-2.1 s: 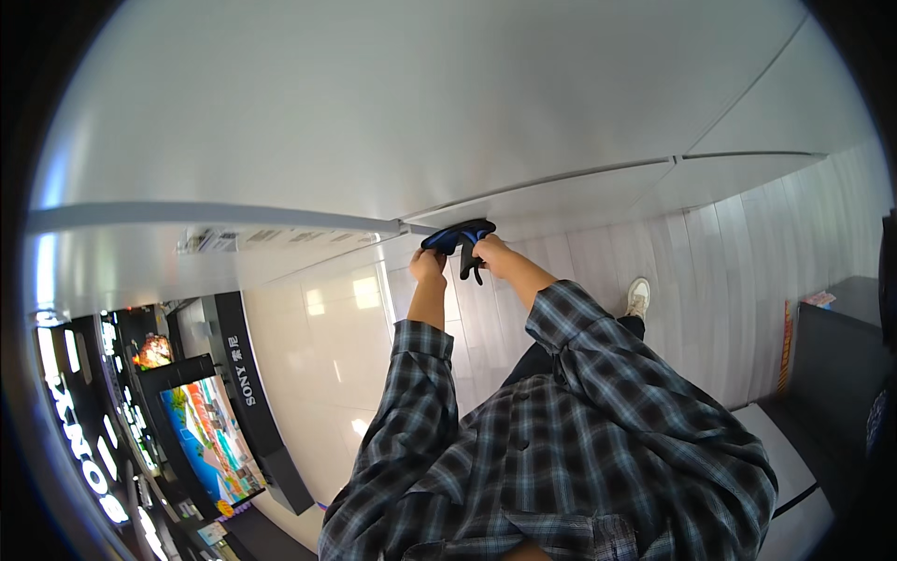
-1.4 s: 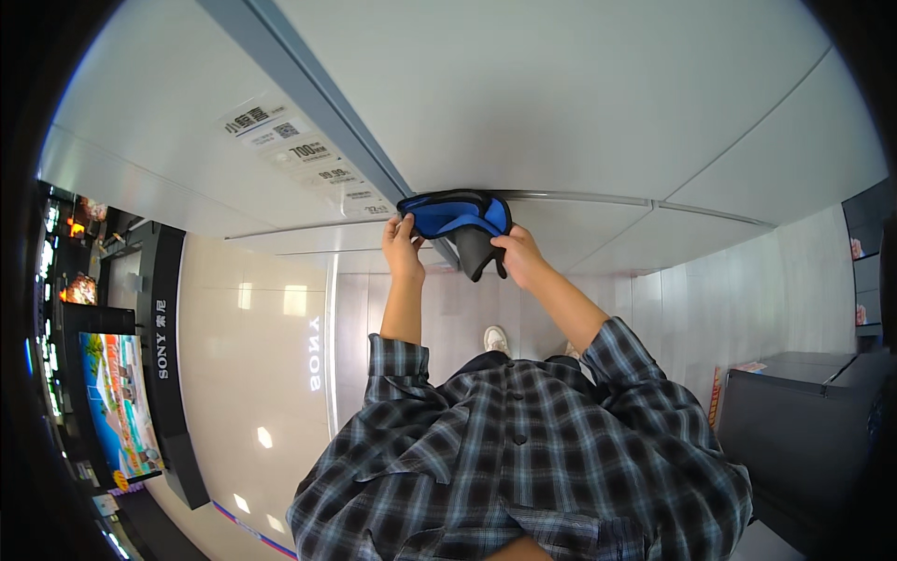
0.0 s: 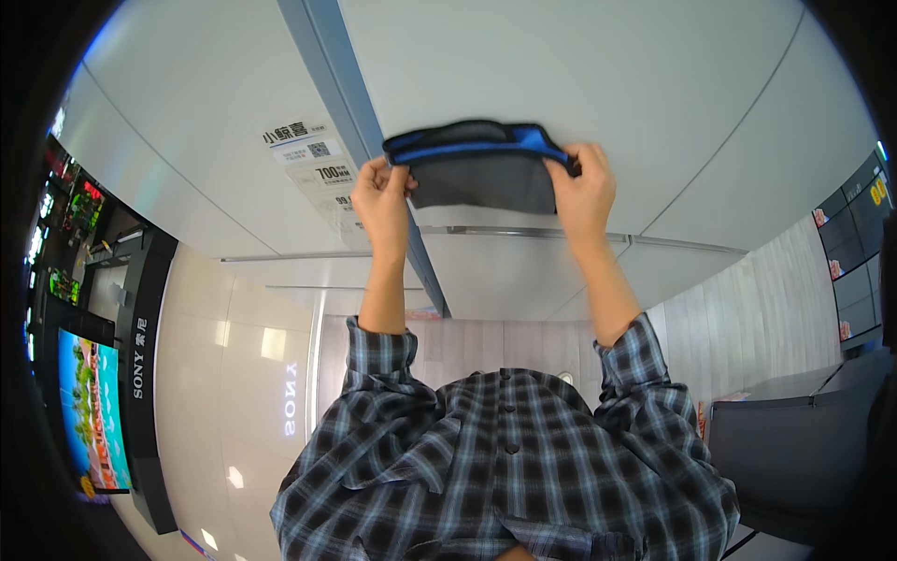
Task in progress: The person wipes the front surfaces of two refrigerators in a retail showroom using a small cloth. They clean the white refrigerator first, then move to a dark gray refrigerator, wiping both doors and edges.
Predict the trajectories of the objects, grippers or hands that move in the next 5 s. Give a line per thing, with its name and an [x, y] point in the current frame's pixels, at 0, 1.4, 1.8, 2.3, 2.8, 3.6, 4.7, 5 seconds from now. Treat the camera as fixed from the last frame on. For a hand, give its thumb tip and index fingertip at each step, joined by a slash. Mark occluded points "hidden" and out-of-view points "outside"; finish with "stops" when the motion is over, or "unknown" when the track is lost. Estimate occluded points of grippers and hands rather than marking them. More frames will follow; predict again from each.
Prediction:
gray and blue cleaning cloth: [479, 165] [678, 199] [687, 204] [636, 208] [529, 203] [419, 217] [426, 158] [438, 174]
left hand: [403, 162]/[399, 161] [634, 211]/[627, 189] [645, 231]/[645, 192] [597, 228]/[590, 195] [485, 212]/[469, 192] [387, 228]/[375, 215] [421, 191]/[383, 156] [439, 211]/[403, 177]
right hand: [551, 160]/[566, 157] [713, 211]/[726, 204] [716, 211]/[730, 212] [667, 215]/[679, 212] [565, 215]/[580, 203] [453, 242]/[456, 220] [464, 198]/[476, 161] [456, 201]/[477, 170]

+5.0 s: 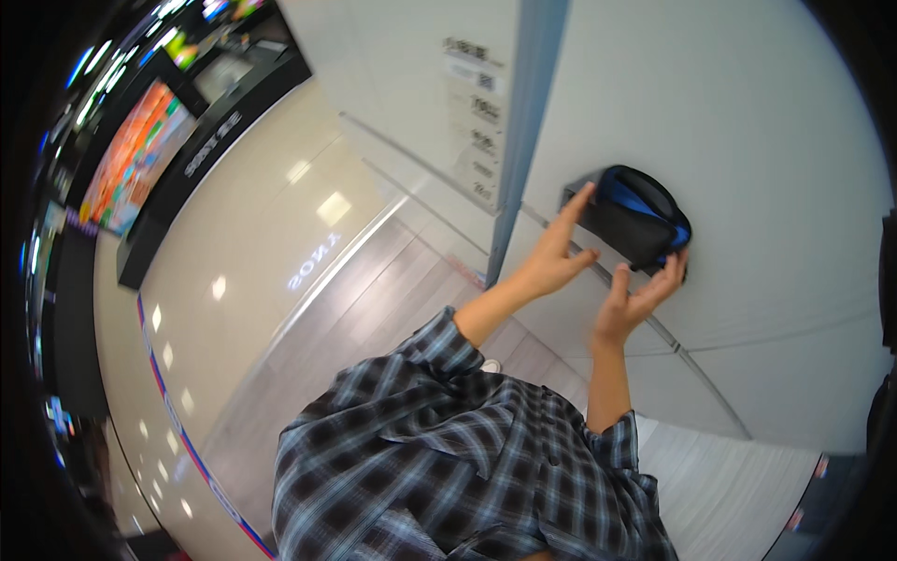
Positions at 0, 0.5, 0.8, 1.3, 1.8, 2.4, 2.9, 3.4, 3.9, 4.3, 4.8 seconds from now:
gray and blue cleaning cloth: [631, 217] [660, 285] [676, 334] [572, 409] [478, 556] outside outside outside hidden hidden hidden
left hand: [598, 255]/[590, 185] [630, 320]/[623, 262] [644, 376]/[641, 323] [571, 464]/[535, 449] outside outside outside outside unknown
right hand: [627, 264]/[673, 250] [663, 313]/[698, 298] [683, 349]/[712, 333] [592, 403]/[615, 361] [497, 522]/[487, 514] outside outside outside unknown

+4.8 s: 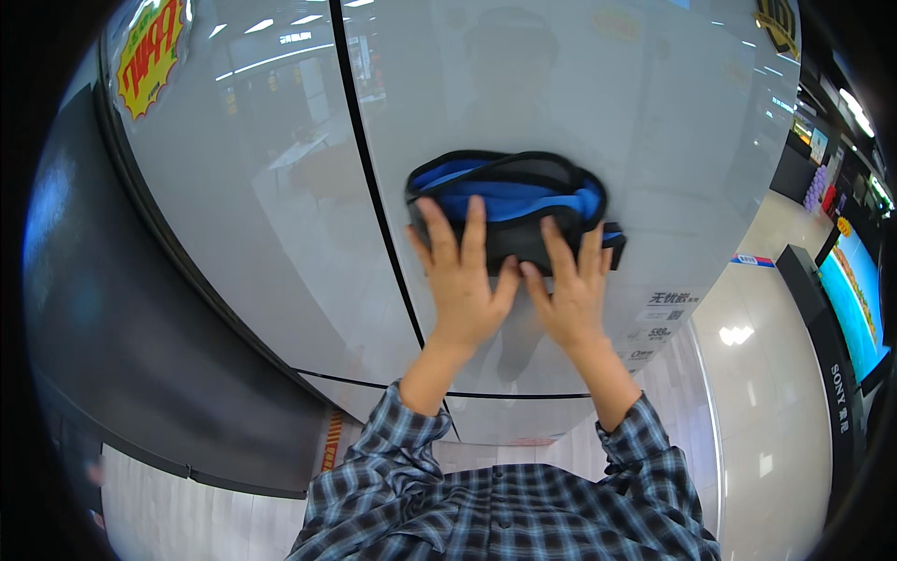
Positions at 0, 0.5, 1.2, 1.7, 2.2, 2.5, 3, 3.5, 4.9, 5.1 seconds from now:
gray and blue cleaning cloth: [510, 208] [643, 199] [622, 270] [596, 324] [559, 344] [505, 356] [406, 351] [449, 345] [660, 263] [668, 247]
left hand: [513, 261]/[475, 199] [628, 258]/[643, 203] [592, 315]/[615, 278] [561, 366]/[575, 328] [529, 385]/[538, 349] [486, 393]/[488, 359] [398, 375]/[389, 346] [442, 369]/[440, 332] [609, 332]/[628, 294] [617, 336]/[630, 291]
right hand: [529, 265]/[545, 222] [646, 243]/[679, 214] [622, 300]/[647, 280] [592, 345]/[619, 329] [556, 366]/[581, 351] [513, 370]/[532, 365] [420, 358]/[429, 357] [477, 355]/[482, 349] [654, 269]/[693, 241] [651, 253]/[691, 221]

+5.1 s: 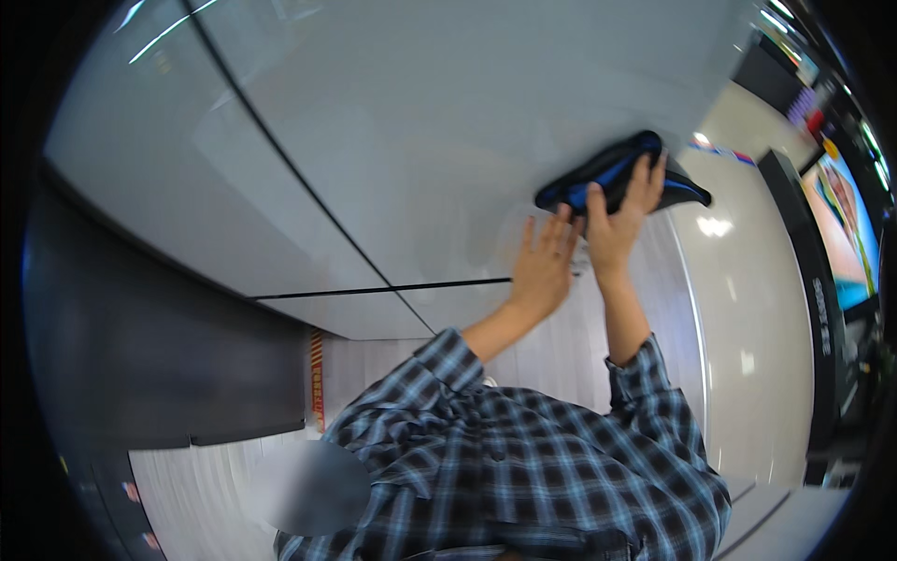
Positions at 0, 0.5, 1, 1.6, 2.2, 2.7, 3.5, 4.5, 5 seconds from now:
gray and blue cleaning cloth: [614, 180] [594, 164] [554, 135] [484, 146] [319, 189] [287, 242] [329, 255] [359, 255] [374, 254]
left hand: [563, 265]/[573, 221] [558, 269]/[551, 222] [554, 269]/[519, 215] [518, 274]/[475, 232] [459, 278]/[406, 269] [402, 283]/[347, 280] [399, 283]/[356, 279] [432, 284]/[394, 272] [462, 288]/[392, 280]
right hand: [591, 190]/[640, 156] [532, 192]/[594, 134] [447, 213]/[511, 101] [371, 279]/[357, 180] [309, 342]/[237, 311] [321, 318]/[284, 286] [363, 311]/[313, 290] [385, 308]/[355, 277] [391, 302]/[364, 272]

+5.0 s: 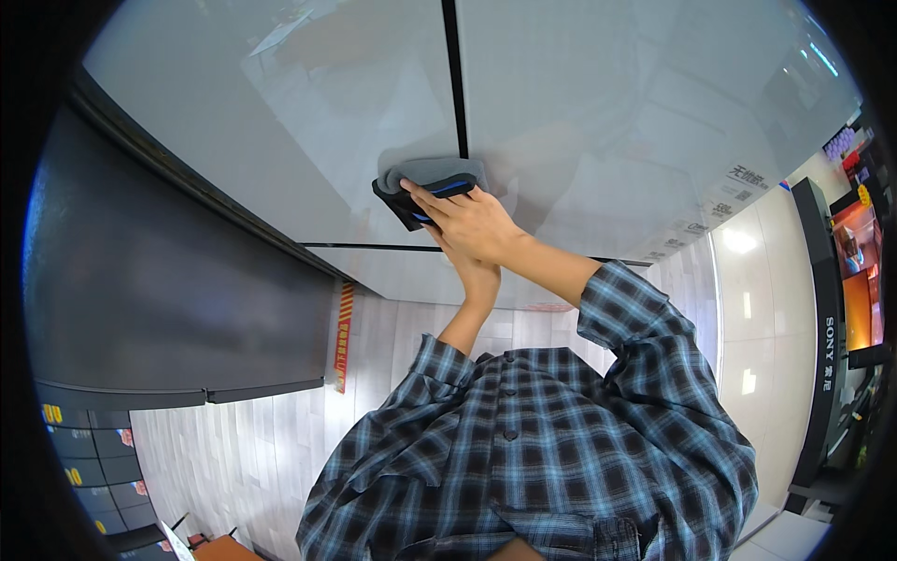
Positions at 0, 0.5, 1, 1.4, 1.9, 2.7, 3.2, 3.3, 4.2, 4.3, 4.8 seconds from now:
gray and blue cleaning cloth: [428, 185] [445, 182] [480, 181] [512, 178] [542, 172] [556, 173] [559, 186] [560, 188] [557, 210] [552, 213] [524, 222]
left hand: [494, 229]/[437, 213] [511, 236]/[464, 210] [530, 262]/[499, 221] [534, 265]/[524, 229] [544, 266]/[540, 233] [536, 244]/[527, 200] [538, 225]/[529, 181] [542, 222]/[535, 178] [554, 238]/[554, 196] [554, 237]/[553, 199] [535, 248]/[532, 210]
right hand: [434, 226]/[417, 195] [450, 219]/[433, 191] [492, 214]/[472, 192] [518, 213]/[503, 183] [543, 193]/[531, 175] [585, 198]/[576, 170] [588, 229]/[596, 202] [583, 236]/[594, 211] [548, 257]/[563, 238] [547, 263]/[558, 251] [510, 279]/[520, 260]

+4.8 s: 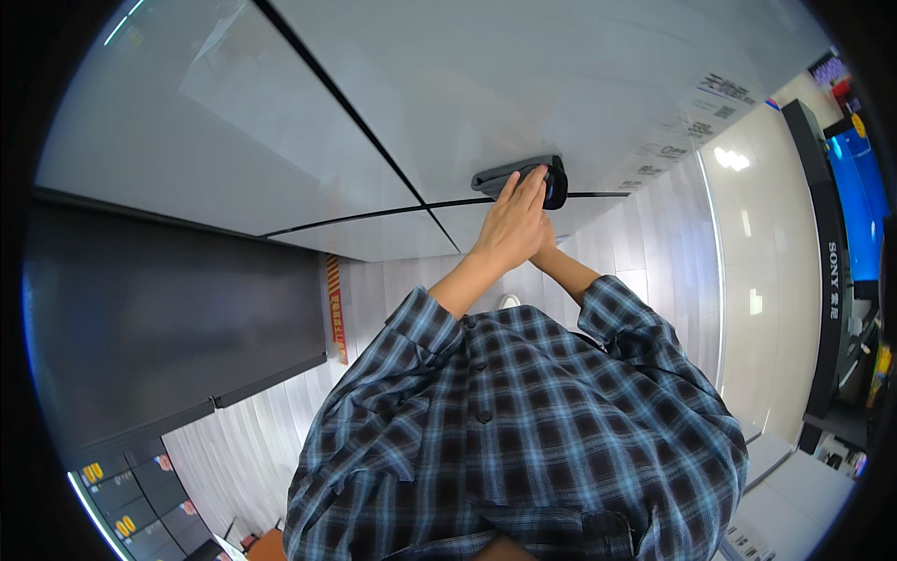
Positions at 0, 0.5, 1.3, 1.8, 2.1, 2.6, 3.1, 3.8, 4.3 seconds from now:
gray and blue cleaning cloth: [527, 178] [495, 160] [452, 132] [446, 136] [449, 139] [450, 146] [458, 150] [494, 181] [496, 190]
left hand: [542, 217]/[542, 180] [514, 210]/[509, 173] [464, 180]/[443, 143] [437, 158]/[411, 131] [434, 152]/[410, 133] [436, 153]/[429, 150] [455, 160]/[465, 152] [477, 180]/[493, 174] [481, 187]/[499, 182]
right hand: [508, 227]/[517, 208] [485, 207]/[488, 175] [470, 184]/[474, 159] [495, 190]/[494, 160] [499, 191]/[493, 162] [480, 185]/[464, 160] [484, 187]/[474, 168] [515, 210]/[511, 193] [526, 219]/[517, 197]

